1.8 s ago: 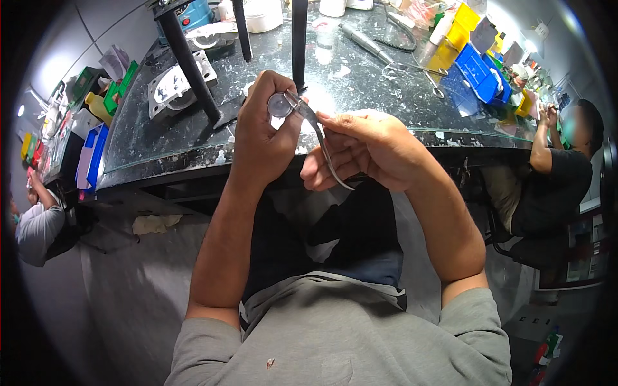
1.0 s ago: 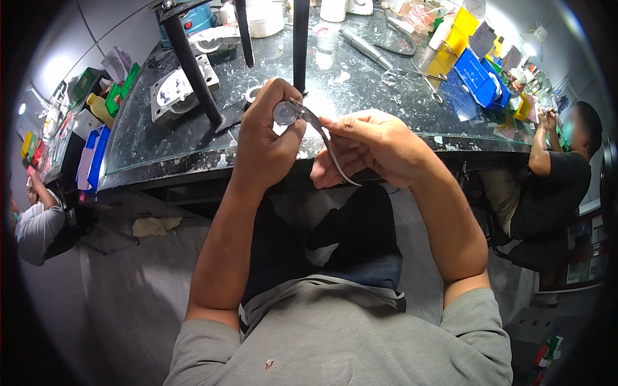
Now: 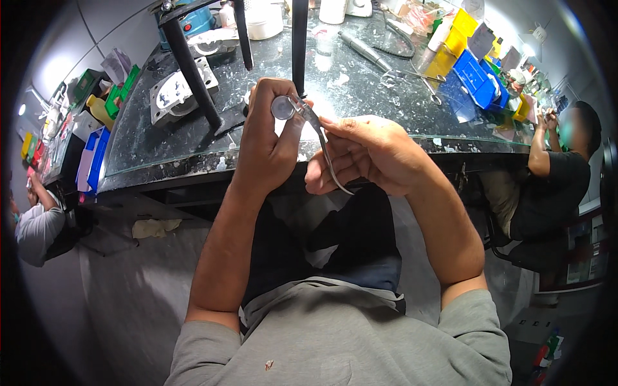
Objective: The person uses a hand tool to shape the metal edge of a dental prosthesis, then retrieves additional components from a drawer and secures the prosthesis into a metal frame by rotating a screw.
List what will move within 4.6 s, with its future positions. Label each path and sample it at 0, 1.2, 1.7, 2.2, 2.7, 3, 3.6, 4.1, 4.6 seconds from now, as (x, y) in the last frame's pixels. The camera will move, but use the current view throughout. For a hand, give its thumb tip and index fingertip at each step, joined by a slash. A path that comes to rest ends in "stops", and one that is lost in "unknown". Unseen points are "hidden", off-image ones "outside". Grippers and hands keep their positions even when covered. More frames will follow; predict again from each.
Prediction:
left hand: (299, 111)/(294, 96) (307, 119)/(301, 99) (295, 112)/(288, 96) (297, 110)/(291, 96) (299, 114)/(293, 101) (298, 109)/(293, 92) (299, 115)/(294, 99) (299, 123)/(294, 100) (301, 124)/(295, 102)
right hand: (332, 114)/(314, 153) (332, 108)/(338, 146) (328, 114)/(306, 150) (325, 117)/(313, 150) (326, 105)/(332, 148) (325, 108)/(331, 149) (333, 118)/(316, 158) (333, 111)/(313, 149) (332, 113)/(321, 147)

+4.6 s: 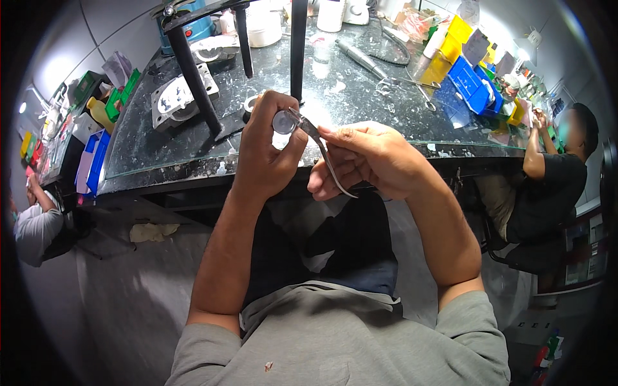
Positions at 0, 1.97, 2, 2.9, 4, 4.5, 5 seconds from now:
steel pliers with curved handles: (320, 142) (306, 143) (307, 143) (312, 141) (310, 143) (300, 147) (304, 144)
small round metal cap (dental prosthesis): (284, 122) (273, 117) (273, 117) (275, 118) (275, 118) (267, 115) (269, 118)
left hand: (299, 131)/(294, 109) (292, 120)/(285, 107) (293, 120)/(285, 107) (295, 119)/(285, 109) (293, 118)/(285, 109) (291, 105)/(274, 101) (291, 110)/(279, 105)
right hand: (329, 120)/(318, 152) (315, 123)/(311, 160) (315, 123)/(312, 159) (318, 127)/(313, 160) (320, 121)/(312, 153) (315, 125)/(295, 155) (312, 130)/(302, 162)

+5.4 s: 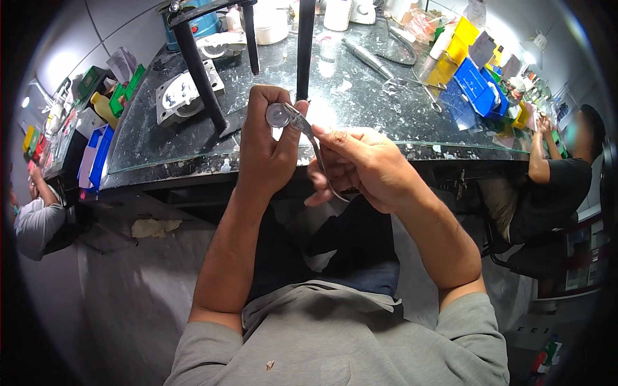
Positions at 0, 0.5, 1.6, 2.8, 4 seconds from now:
right hand: (325, 120)/(312, 153) (327, 123)/(314, 154) (318, 117)/(312, 155) (322, 114)/(309, 149) (325, 114)/(326, 152)

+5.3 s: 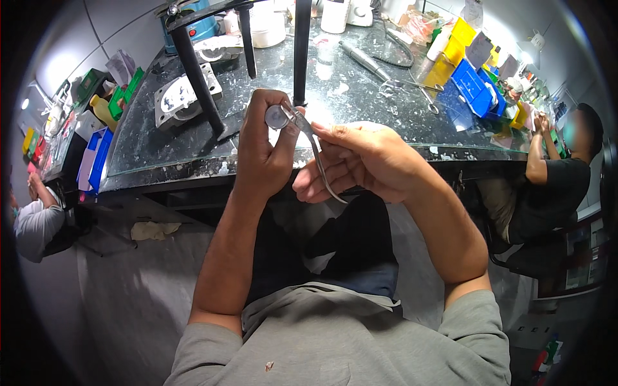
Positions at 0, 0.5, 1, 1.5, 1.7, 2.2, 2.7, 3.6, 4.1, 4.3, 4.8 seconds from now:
right hand: (321, 119)/(307, 157) (318, 127)/(318, 153) (325, 114)/(331, 153) (319, 123)/(302, 160) (322, 121)/(307, 163) (321, 121)/(310, 155) (317, 128)/(318, 158) (314, 118)/(298, 157) (316, 119)/(313, 157) (315, 122)/(312, 157) (318, 118)/(316, 152)

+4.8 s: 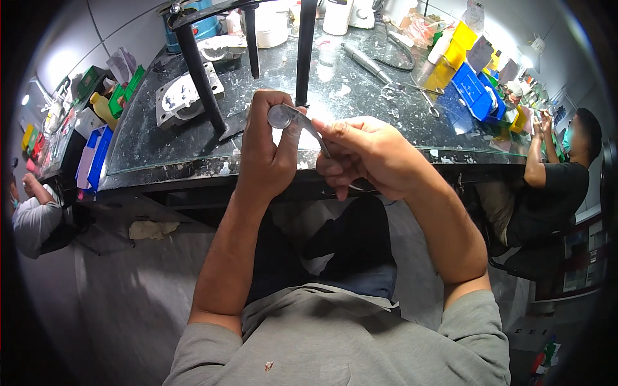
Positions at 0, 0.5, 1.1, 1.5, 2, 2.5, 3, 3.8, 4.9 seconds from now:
steel pliers with curved handles: (318, 138) (322, 138) (304, 143) (315, 139) (317, 139) (312, 140) (313, 141) (318, 139) (309, 141)
right hand: (321, 119)/(318, 154) (328, 116)/(325, 155) (317, 121)/(298, 159) (324, 120)/(312, 155) (327, 117)/(321, 156) (322, 120)/(313, 157) (324, 119)/(309, 155) (317, 125)/(316, 157) (321, 120)/(302, 157)

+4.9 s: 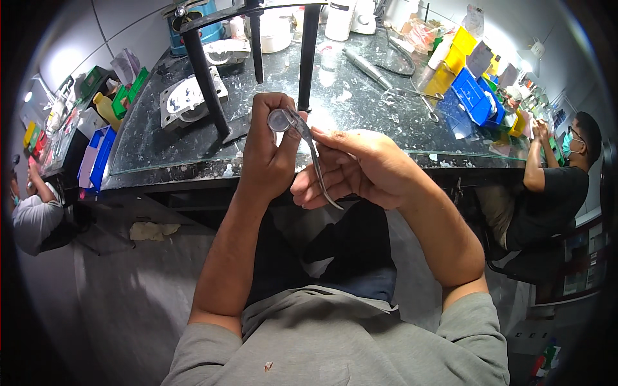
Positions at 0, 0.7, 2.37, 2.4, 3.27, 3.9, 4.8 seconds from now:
steel pliers with curved handles: (311, 145) (316, 143) stops
right hand: (323, 125)/(304, 161) (323, 119)/(325, 163) (324, 124)/(316, 160) (323, 125)/(316, 160) (326, 121)/(326, 157) (320, 126)/(329, 160) (328, 120)/(322, 154)

